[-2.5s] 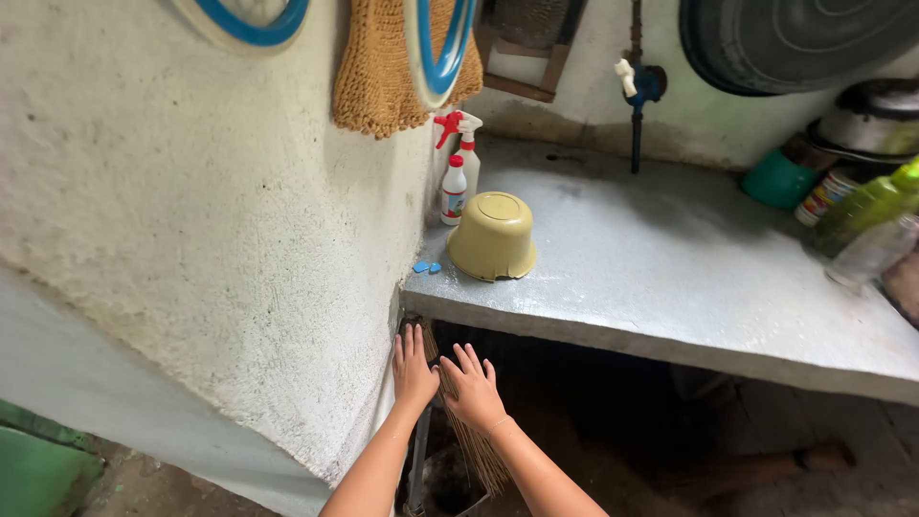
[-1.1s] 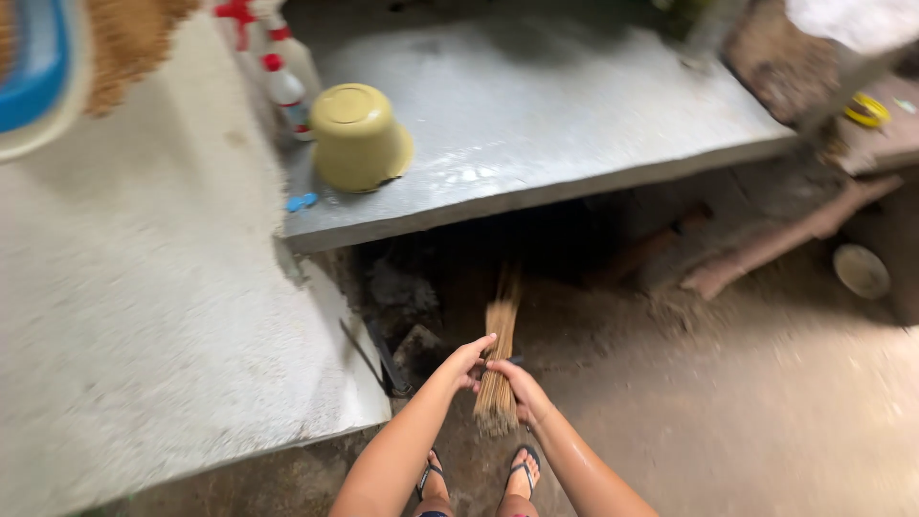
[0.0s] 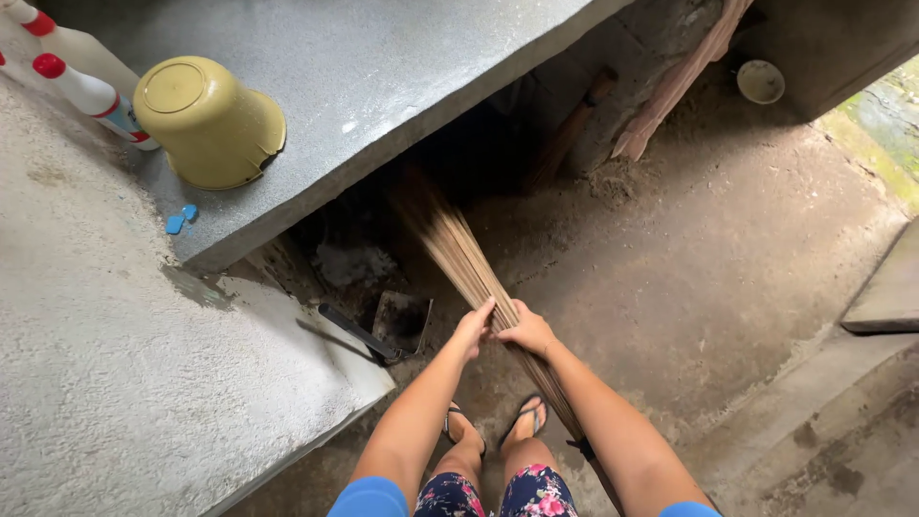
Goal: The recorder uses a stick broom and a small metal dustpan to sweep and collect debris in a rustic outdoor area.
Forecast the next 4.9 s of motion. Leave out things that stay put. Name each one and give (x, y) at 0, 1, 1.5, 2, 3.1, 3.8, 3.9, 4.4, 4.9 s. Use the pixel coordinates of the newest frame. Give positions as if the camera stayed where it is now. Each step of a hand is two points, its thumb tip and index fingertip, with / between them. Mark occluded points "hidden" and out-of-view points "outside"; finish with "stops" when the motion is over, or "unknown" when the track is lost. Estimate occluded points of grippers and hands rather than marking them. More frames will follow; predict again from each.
stick broom with black binding: (495, 304) (463, 323) (406, 320) (429, 313) (545, 323) (785, 369) (820, 390) outside outside
long-handled metal dustpan: (393, 327) (393, 327) (393, 327) (387, 328) (452, 326) (672, 305) (694, 313) (859, 372) outside
left hand: (493, 303)/(495, 314) (416, 315)/(406, 313) (339, 335)/(314, 302) (343, 332)/(317, 302) (488, 311)/(482, 301) (785, 310)/(770, 300) (842, 316)/(825, 303) outside outside
right hand: (499, 337)/(509, 301) (453, 331)/(460, 293) (405, 336)/(403, 300) (424, 328)/(426, 292) (536, 340)/(555, 307) (763, 369)/(805, 358) (794, 390)/(836, 379) outside outside

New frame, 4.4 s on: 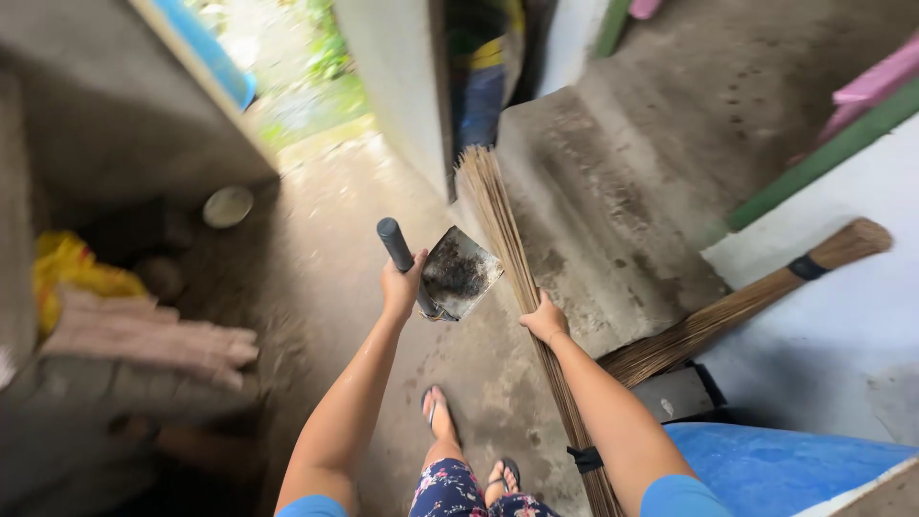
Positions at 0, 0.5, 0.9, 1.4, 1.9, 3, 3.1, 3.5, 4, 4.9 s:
stick broom with black binding: (534, 313) (558, 222) (569, 189) (611, 139) (622, 150) (631, 169) (625, 179) (629, 172) (629, 178) (602, 176)
long-handled metal dustpan: (449, 277) (490, 177) (499, 155) (524, 135) (523, 113) stops
left hand: (426, 250)/(417, 260) (482, 135)/(470, 147) (493, 111)/(483, 122) (518, 95)/(508, 102) (519, 83)/(511, 90) stops
right hand: (524, 319)/(542, 285) (543, 218)/(568, 200) (556, 186)/(584, 170) (607, 147)/(617, 129) (619, 162)/(630, 148) (626, 181)/(632, 174) (621, 188)/(627, 178) (625, 186)/(626, 180) (621, 186)/(622, 188) (609, 187)/(604, 183)

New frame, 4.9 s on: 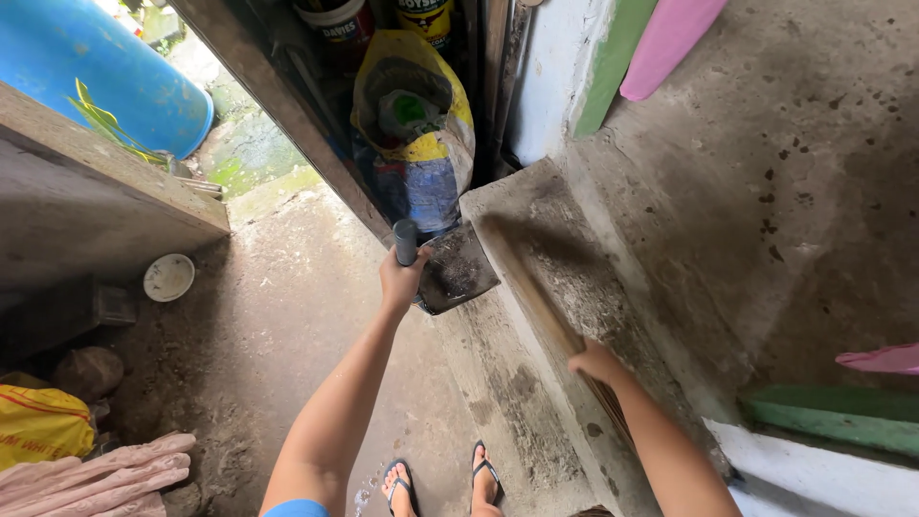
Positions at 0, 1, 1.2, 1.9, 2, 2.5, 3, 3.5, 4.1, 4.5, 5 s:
stick broom with black binding: (567, 342) (588, 368) (603, 354) (583, 331) (561, 348) (589, 335) (589, 337) (590, 306) (586, 353) (529, 411) (420, 423)
long-handled metal dustpan: (447, 270) (445, 273) (446, 275) (449, 277) (449, 276) (445, 279) (438, 277) (438, 271) (424, 288) (386, 345) (267, 431)
left hand: (428, 249)/(419, 253) (427, 251)/(416, 259) (427, 250)/(416, 256) (431, 252)/(419, 256) (431, 253)/(419, 258) (417, 256)/(407, 265) (413, 254)/(403, 262) (410, 245)/(402, 252) (392, 265)/(385, 272) (361, 326)/(354, 333) (222, 481)/(220, 483)
right hand: (573, 368)/(571, 347) (588, 395)/(591, 373) (596, 378)/(604, 357) (574, 349)/(578, 341) (554, 363)/(560, 347) (580, 348)/(584, 336) (578, 358)/(584, 344) (575, 312)/(580, 300) (575, 369)/(582, 350) (523, 429)/(526, 401) (414, 447)/(424, 413)

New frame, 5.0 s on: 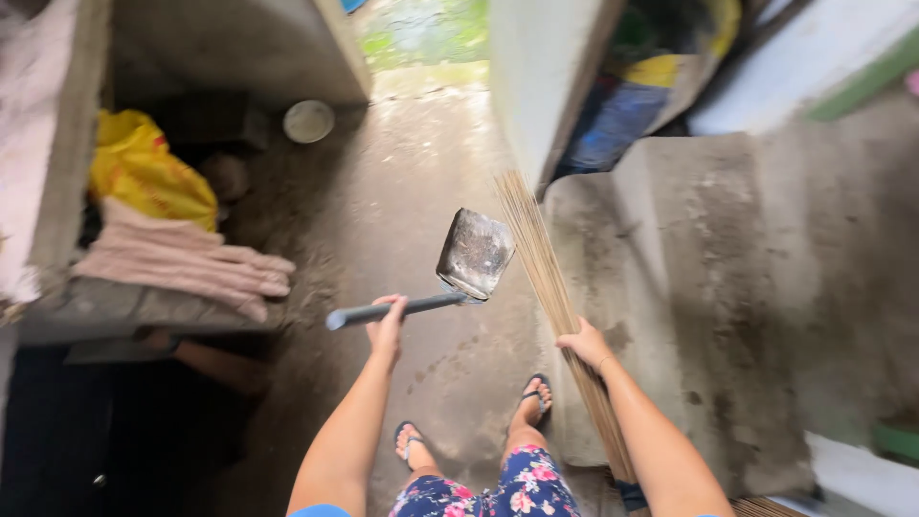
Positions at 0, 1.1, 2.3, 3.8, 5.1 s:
stick broom with black binding: (567, 325) (368, 368) (434, 366) (791, 355) (840, 302)
long-handled metal dustpan: (462, 269) (354, 325) (370, 338) stops
left hand: (405, 295)/(400, 297) (290, 329)/(285, 327) (420, 396)/(411, 345) (734, 341)/(774, 329) (754, 305)/(786, 280)
right hand: (558, 341)/(569, 318) (344, 340)/(356, 347) (426, 320)/(447, 324) (739, 354)/(752, 360) (825, 296)/(845, 295)

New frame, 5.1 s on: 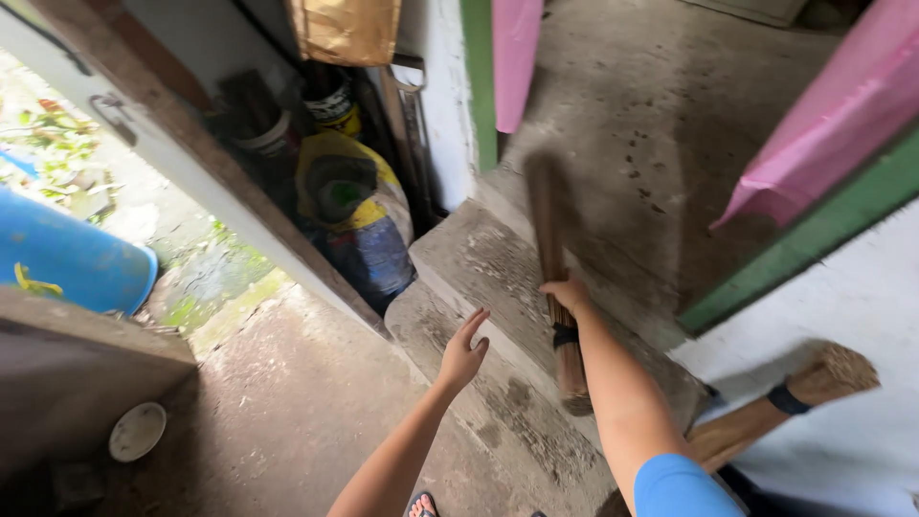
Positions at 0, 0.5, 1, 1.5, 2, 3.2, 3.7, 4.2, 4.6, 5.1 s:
stick broom with black binding: (554, 280) (522, 401) (506, 516) outside outside (486, 420) (507, 425) (515, 345) (531, 357) (497, 369)
left hand: (486, 337)/(487, 308) (514, 384)/(517, 353) outside/(500, 490) outside (417, 507)/(434, 481) (421, 425)/(431, 404) (434, 396)/(441, 378) (418, 367)/(423, 350) (425, 370)/(431, 355) (409, 381)/(416, 368)
right hand: (540, 285)/(557, 272) (522, 437)/(541, 395) outside/(511, 514) outside outside (474, 450)/(510, 421) (502, 460)/(529, 417) (509, 366)/(529, 341) (523, 383)/(540, 347) (491, 385)/(505, 356)

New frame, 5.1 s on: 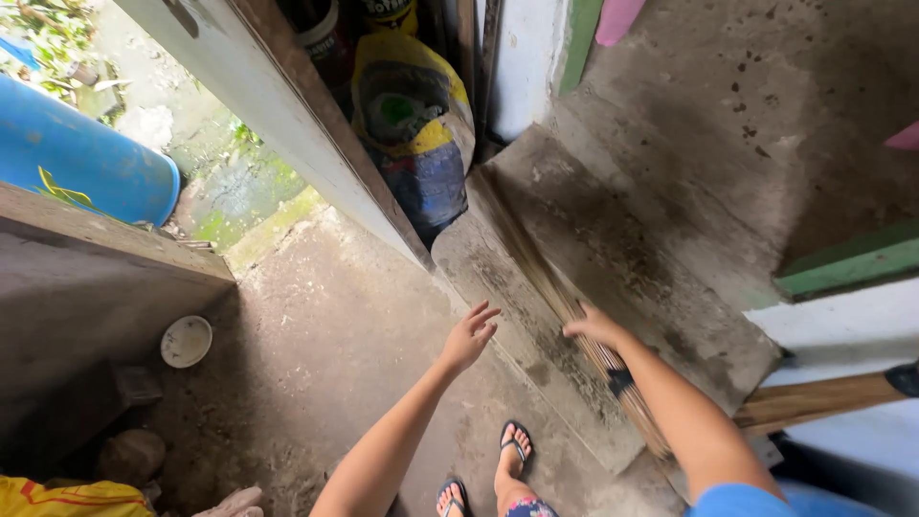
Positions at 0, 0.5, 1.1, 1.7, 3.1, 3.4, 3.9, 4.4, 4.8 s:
stick broom with black binding: (570, 313) (561, 421) outside (387, 461) (467, 371) (488, 322) (526, 306) (550, 334) (534, 369)
left hand: (493, 325)/(498, 310) (495, 383)/(501, 369) (463, 452)/(478, 438) (384, 412)/(397, 401) (362, 401)/(374, 386) (377, 389)/(388, 375) (444, 370)/(452, 357) (453, 368)/(460, 356) (453, 373)/(458, 360)
right hand: (565, 330)/(576, 300) (555, 446)/(565, 422) (522, 501)/(514, 504) (382, 452)/(385, 444) (464, 410)/(480, 364) (491, 354)/(498, 311) (534, 338)/(532, 295) (566, 371)/(556, 328) (537, 391)/(536, 351)

